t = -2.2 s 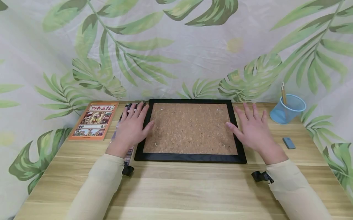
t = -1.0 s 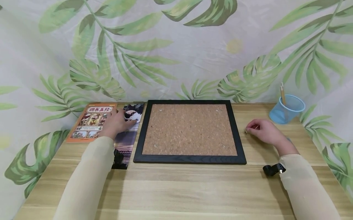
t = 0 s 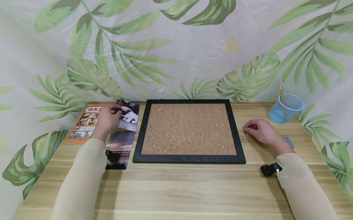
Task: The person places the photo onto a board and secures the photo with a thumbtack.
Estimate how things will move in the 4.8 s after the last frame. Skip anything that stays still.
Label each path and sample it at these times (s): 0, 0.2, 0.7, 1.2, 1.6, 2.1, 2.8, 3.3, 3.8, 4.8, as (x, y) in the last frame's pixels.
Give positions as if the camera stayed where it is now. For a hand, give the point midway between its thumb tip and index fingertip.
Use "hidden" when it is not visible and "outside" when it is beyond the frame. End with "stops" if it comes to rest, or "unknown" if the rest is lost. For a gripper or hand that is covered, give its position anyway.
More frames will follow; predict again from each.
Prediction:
black-and-white cat photo: (127, 116) (126, 114) (141, 119) (160, 123) (168, 126) (171, 127) stops
small metal thumbtack: (244, 129) (244, 129) (245, 130) (245, 130) (244, 129) (243, 129) (238, 126) (214, 120) (192, 119) (174, 114)
left hand: (116, 108) (114, 108) (129, 114) (149, 120) (157, 123) (160, 124) (162, 125) stops
right hand: (237, 129) (237, 129) (237, 130) (238, 130) (236, 130) (236, 131) (231, 123) (208, 121) (187, 119) (167, 113)

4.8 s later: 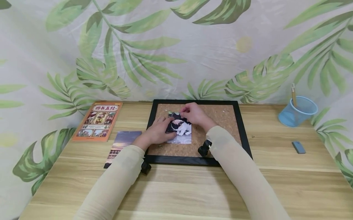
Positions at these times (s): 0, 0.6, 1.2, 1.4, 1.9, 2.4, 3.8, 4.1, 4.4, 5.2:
left hand: (169, 126) (169, 126) (170, 126) (169, 126) (169, 126) (164, 124) (130, 136) (123, 139) (120, 143) (117, 140)
right hand: (174, 114) (172, 112) (174, 113) (174, 113) (175, 111) (184, 113) (234, 125) (243, 127) (247, 132) (245, 135)

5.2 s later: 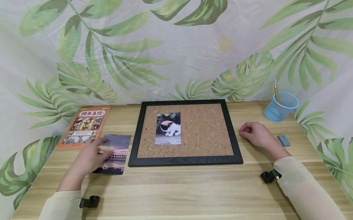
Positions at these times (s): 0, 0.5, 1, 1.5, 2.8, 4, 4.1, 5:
sunset bridge photo: (113, 154) (110, 152) (109, 151) (123, 145) (184, 128) (205, 128) stops
small metal thumbtack: (240, 133) (240, 133) (240, 133) (240, 134) (237, 134) (233, 133) (232, 133) (218, 121)
left hand: (105, 145) (102, 141) (99, 138) (110, 134) (169, 122) (189, 122) stops
right hand: (233, 132) (233, 133) (233, 133) (233, 133) (231, 133) (227, 134) (227, 133) (211, 122)

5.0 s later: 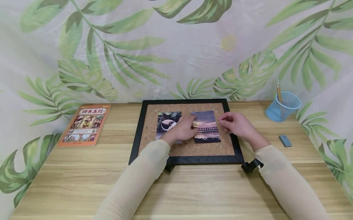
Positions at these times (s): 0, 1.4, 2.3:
small metal thumbtack: (219, 121) (202, 113) (204, 113)
right hand: (212, 121) (195, 112) (196, 112)

